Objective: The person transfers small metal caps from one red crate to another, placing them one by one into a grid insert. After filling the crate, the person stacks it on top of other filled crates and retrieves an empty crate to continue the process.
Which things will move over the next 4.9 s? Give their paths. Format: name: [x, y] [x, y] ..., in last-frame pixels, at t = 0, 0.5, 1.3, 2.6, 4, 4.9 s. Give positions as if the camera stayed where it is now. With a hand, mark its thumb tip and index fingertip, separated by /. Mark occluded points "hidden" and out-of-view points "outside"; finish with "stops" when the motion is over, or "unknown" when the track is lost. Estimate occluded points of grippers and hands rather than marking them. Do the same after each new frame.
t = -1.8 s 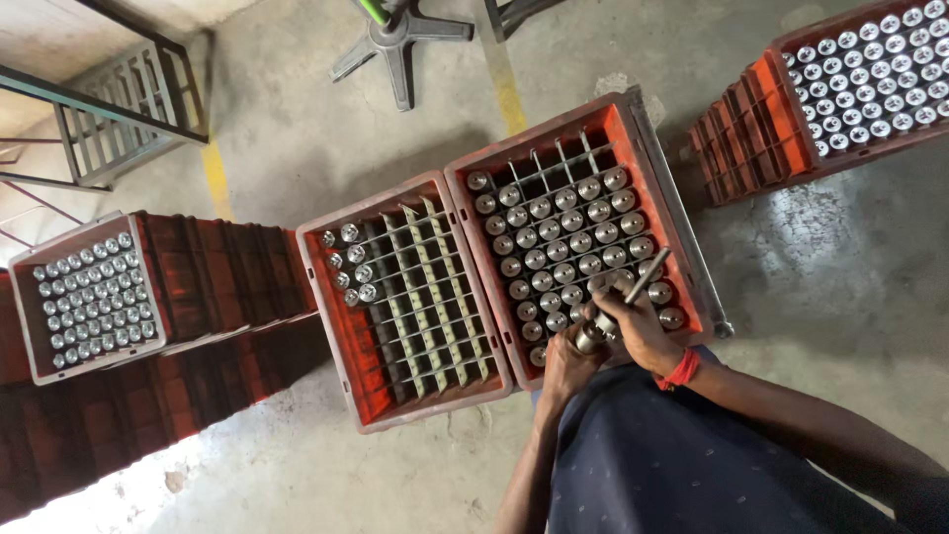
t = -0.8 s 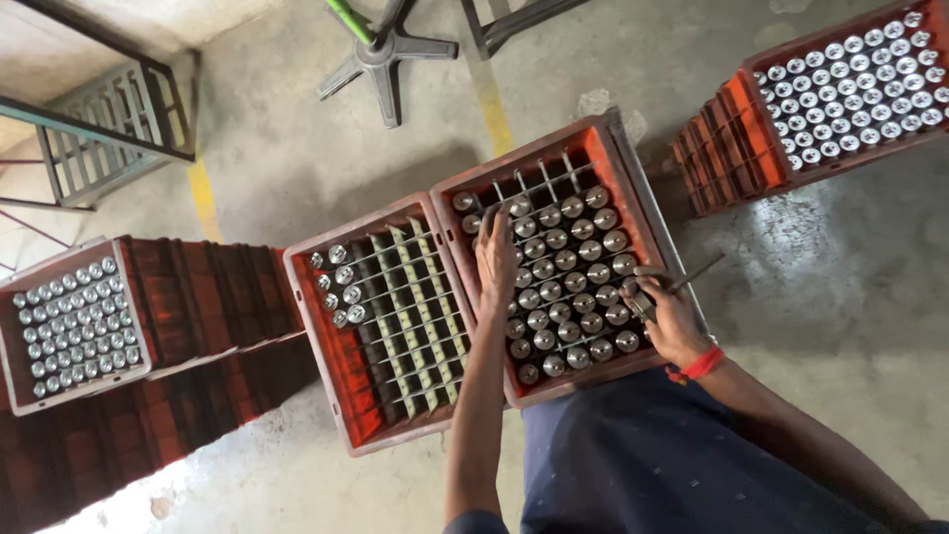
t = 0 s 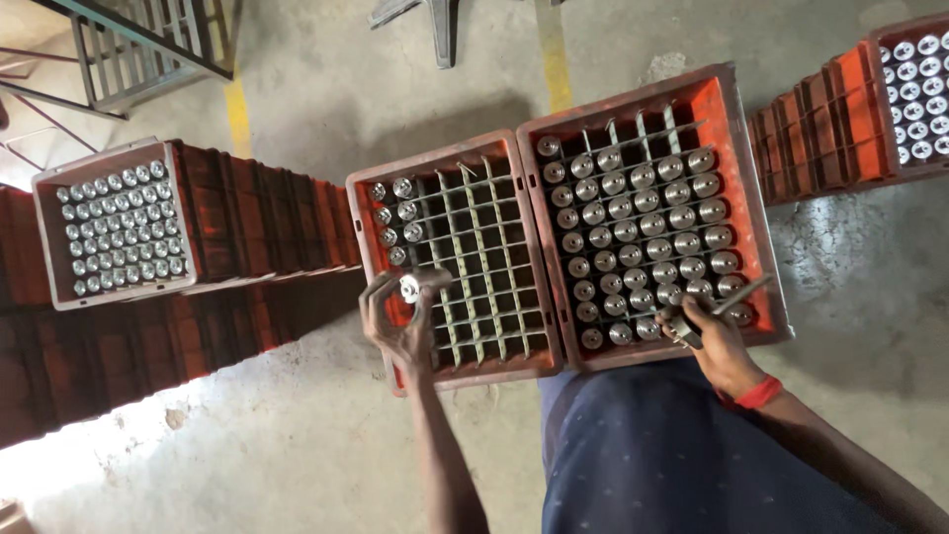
metal hand tool with rod handle: [703, 317] [659, 295] [719, 289] [646, 294] [707, 313] [660, 305]
small metal cap: [412, 286] [637, 334] [635, 151] stops
small metal cap: [397, 255] [397, 255] [397, 255] [619, 335] [663, 144] [663, 144]
small metal cap: [414, 231] [414, 231] [414, 231] [414, 231] [412, 232] [643, 331]
left hand: [426, 290]/[401, 280] [641, 348]/[633, 330] [592, 184]/[595, 157] [616, 344]/[615, 334] [423, 227]/[399, 214] [642, 344]/[628, 325]
right hand: [687, 299]/[676, 300] [632, 288]/[627, 281] [713, 270]/[709, 265] [626, 283]/[621, 276] [706, 290]/[689, 300] [629, 293]/[623, 286]

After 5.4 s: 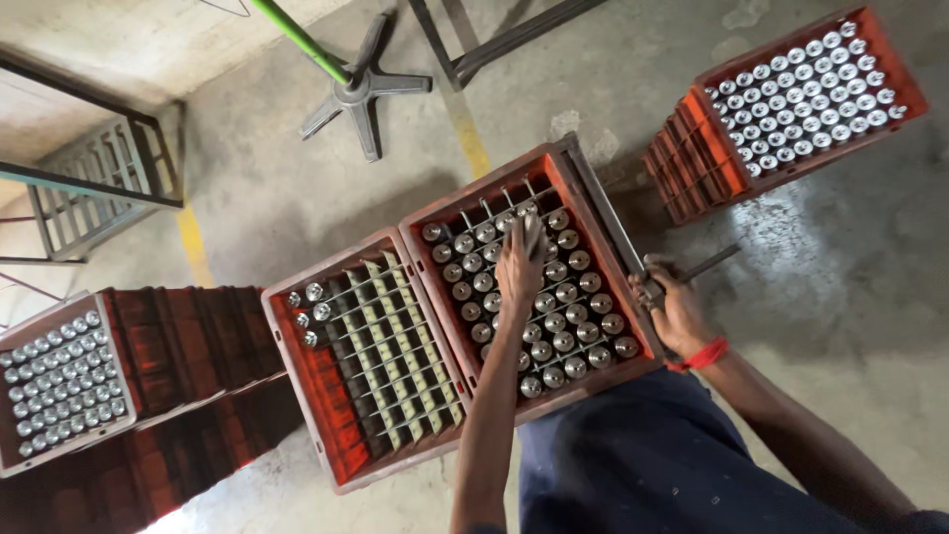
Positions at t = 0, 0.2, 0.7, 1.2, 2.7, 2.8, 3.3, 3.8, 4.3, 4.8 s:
metal hand tool with rod handle: [663, 286] [651, 308] [661, 334] [636, 340] [662, 337] [687, 335] [646, 356] [577, 337] [604, 318] [665, 313]
small metal cap: [532, 228] [551, 197] stops
small metal cap: [310, 338] [310, 338] [310, 338] [319, 379] [454, 222] stops
small metal cap: [322, 311] [322, 311] [322, 311] [322, 311] [322, 311] [322, 311] [332, 310] [510, 376] [564, 357] [484, 208]
left hand: [545, 238]/[520, 215] [545, 220]/[539, 197] [347, 334]/[317, 329] [360, 363]/[331, 360] [456, 266]/[450, 255] [419, 293]/[408, 286] [364, 308]/[340, 303] [548, 370]/[541, 358] [594, 372]/[567, 342] [492, 242]/[481, 223]
right hand: [653, 264]/[648, 257] [639, 289]/[634, 283] [658, 305]/[644, 310] [619, 330]/[612, 328] [667, 308]/[655, 308] [702, 308]/[679, 314] [637, 339]/[628, 345] [555, 332]/[547, 328] [589, 304]/[584, 297] [656, 294]/[649, 291]

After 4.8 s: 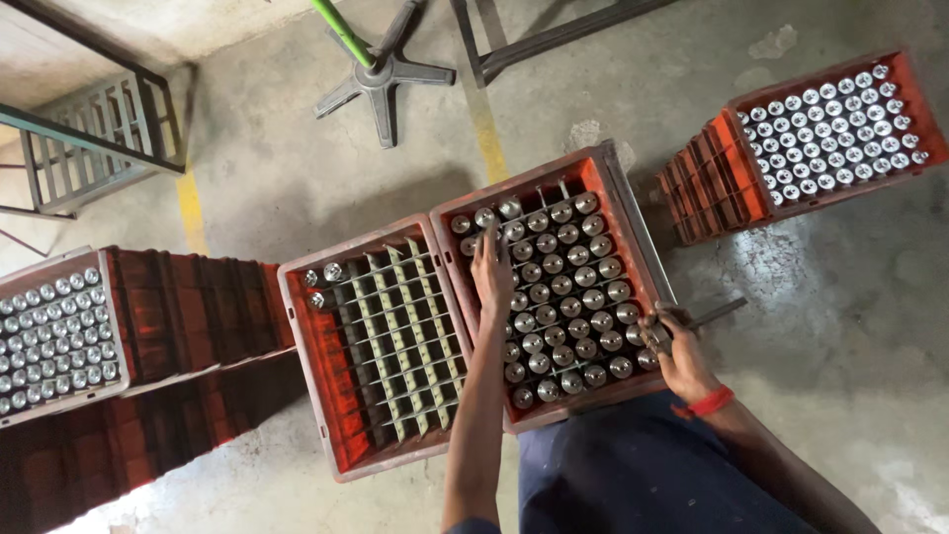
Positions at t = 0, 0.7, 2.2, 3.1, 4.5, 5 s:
metal hand tool with rod handle: [670, 331] [643, 353] [665, 324] [664, 375] [663, 300] [674, 331]
small metal cap: [317, 300] [329, 296] [526, 205] [531, 199] stops
small metal cap: [332, 271] [332, 271] [332, 271] [326, 301] [574, 310] [554, 190]
left hand: [506, 241]/[497, 222] [352, 291]/[326, 276] [515, 221]/[509, 195] [349, 297]/[320, 293] [579, 329]/[563, 299] [505, 258]/[497, 243]
right hand: [663, 311]/[657, 307] [635, 334]/[621, 340] [657, 300]/[654, 296] [660, 352]/[650, 354] [654, 276]/[652, 269] [671, 303]/[660, 299]

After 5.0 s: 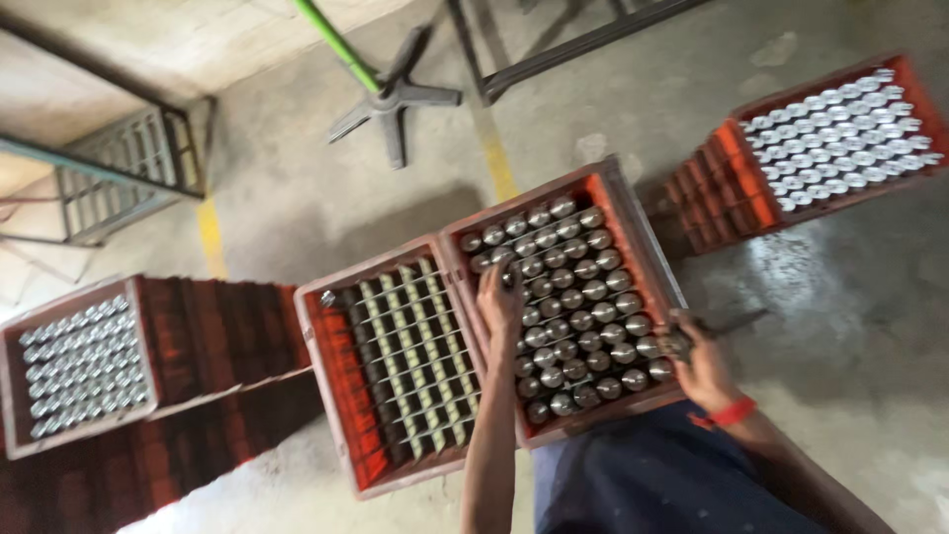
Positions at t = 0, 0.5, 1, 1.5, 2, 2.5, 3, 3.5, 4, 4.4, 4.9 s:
metal hand tool with rod handle: [688, 341] [672, 367] [656, 367] [606, 356] [683, 308] [699, 363] [643, 436] [578, 397] [708, 326] [686, 309] [723, 353]
red crate with grid insert: [564, 301] [564, 301] [564, 301] [564, 301] [564, 301] [564, 301] [564, 300] [556, 291] [632, 336] [641, 371] [654, 395]
small metal cap: [328, 298] [328, 298] [370, 353] [583, 388] [557, 278] [580, 194] [580, 194] hidden hidden hidden hidden
left hand: [516, 272]/[507, 258] [356, 286]/[330, 279] [409, 327]/[381, 325] [603, 396]/[585, 366] [571, 285]/[546, 268] [525, 269]/[512, 261] [570, 447]/[558, 400] [536, 406]/[540, 384] [532, 376]/[481, 373] [502, 435]/[499, 440] [528, 504]/[521, 502]
right hand: [684, 313]/[673, 309] [666, 347]/[654, 356] [641, 351]/[630, 348] [581, 350]/[575, 346] [676, 288]/[670, 280] [711, 335]/[685, 341] [615, 418]/[618, 446] [559, 379]/[550, 388] [682, 337]/[689, 332] [685, 334]/[698, 320] [723, 371]/[716, 352]

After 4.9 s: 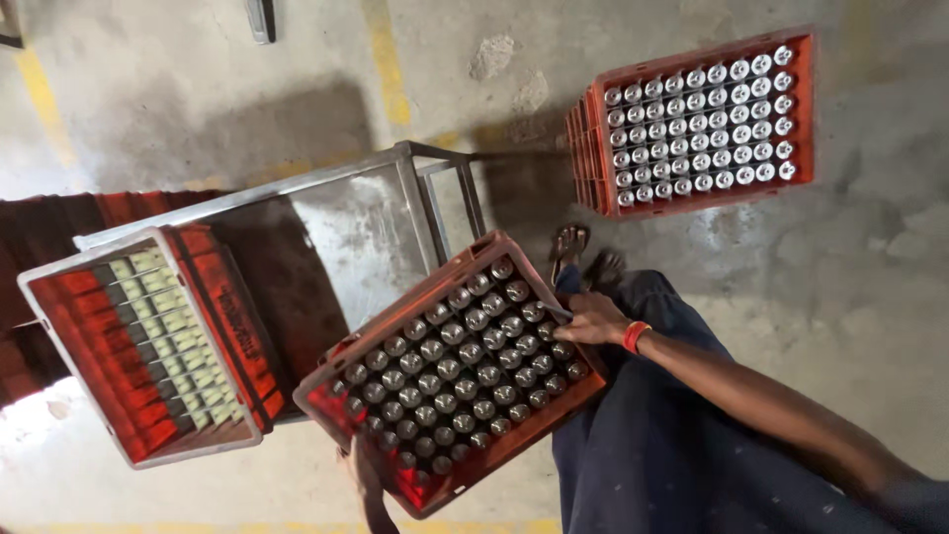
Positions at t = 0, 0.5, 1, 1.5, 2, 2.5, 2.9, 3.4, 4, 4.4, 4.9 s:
metal hand tool with rod handle: [564, 314] [705, 291] [833, 249] [826, 172] [772, 233] [541, 354] [484, 354] [355, 249] [465, 274] [555, 275] [554, 270]
red crate with grid insert: [452, 374] [602, 317] [721, 218] [721, 128] [707, 134] stops
red crate with grid insert: [148, 344] [148, 344] [148, 344] [148, 344] [148, 344] [148, 344] [148, 344] [194, 314] [318, 290] [407, 269] [410, 266]
left hand: [365, 423]/[363, 419] [502, 374]/[487, 361] [595, 255]/[583, 256] [576, 184]/[566, 193] [571, 312]/[556, 313] [459, 387]/[475, 347] [417, 391]/[422, 345] [322, 417]/[316, 413] [333, 317]/[312, 296] [412, 310]/[387, 284] [397, 321]/[374, 287]
right hand: [556, 334]/[561, 311] [678, 304]/[692, 291] [791, 247]/[804, 246] [779, 178]/[791, 174] [761, 201]/[743, 218] [535, 381]/[549, 377] [476, 375]/[483, 363] [326, 261]/[353, 235] [438, 278]/[462, 259] [527, 266]/[549, 264] [525, 261]/[543, 263]

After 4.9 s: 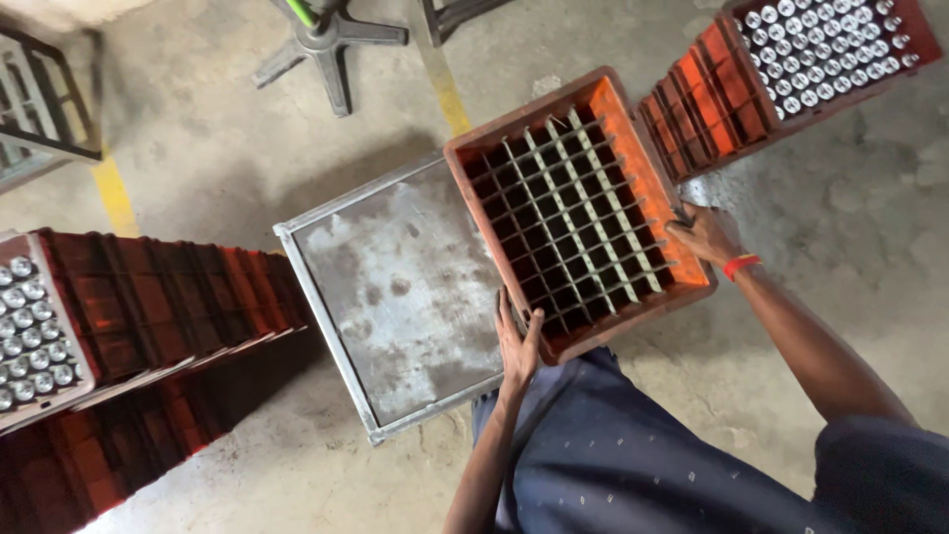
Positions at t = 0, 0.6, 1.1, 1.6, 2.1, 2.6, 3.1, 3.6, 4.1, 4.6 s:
metal hand tool with rod handle: [687, 217] [747, 220] [388, 373] [284, 309] [298, 335] [379, 413] [518, 415] [531, 444] [484, 434] [486, 390]
red crate of metal caps: [33, 329] [33, 329] [33, 329] [37, 337] [61, 352] [170, 389] [342, 404] [419, 339] [418, 306] [424, 287]
left hand: [536, 312]/[500, 290] [367, 407]/[358, 401] [70, 441]/[40, 449] [19, 346]/[9, 360] [33, 336]/[30, 364] [126, 363]/[133, 386] [276, 369]/[282, 366] [397, 241]/[378, 240] [417, 204]/[396, 188] [420, 251]/[388, 222]
right hand: [655, 217]/[670, 217] [768, 181]/[750, 191] [370, 357]/[370, 378] [247, 314]/[286, 299] [265, 352]/[300, 340] [343, 434]/[359, 403] [489, 430]/[510, 436] [497, 435]/[503, 435] [455, 420]/[460, 414] [471, 376]/[478, 379]

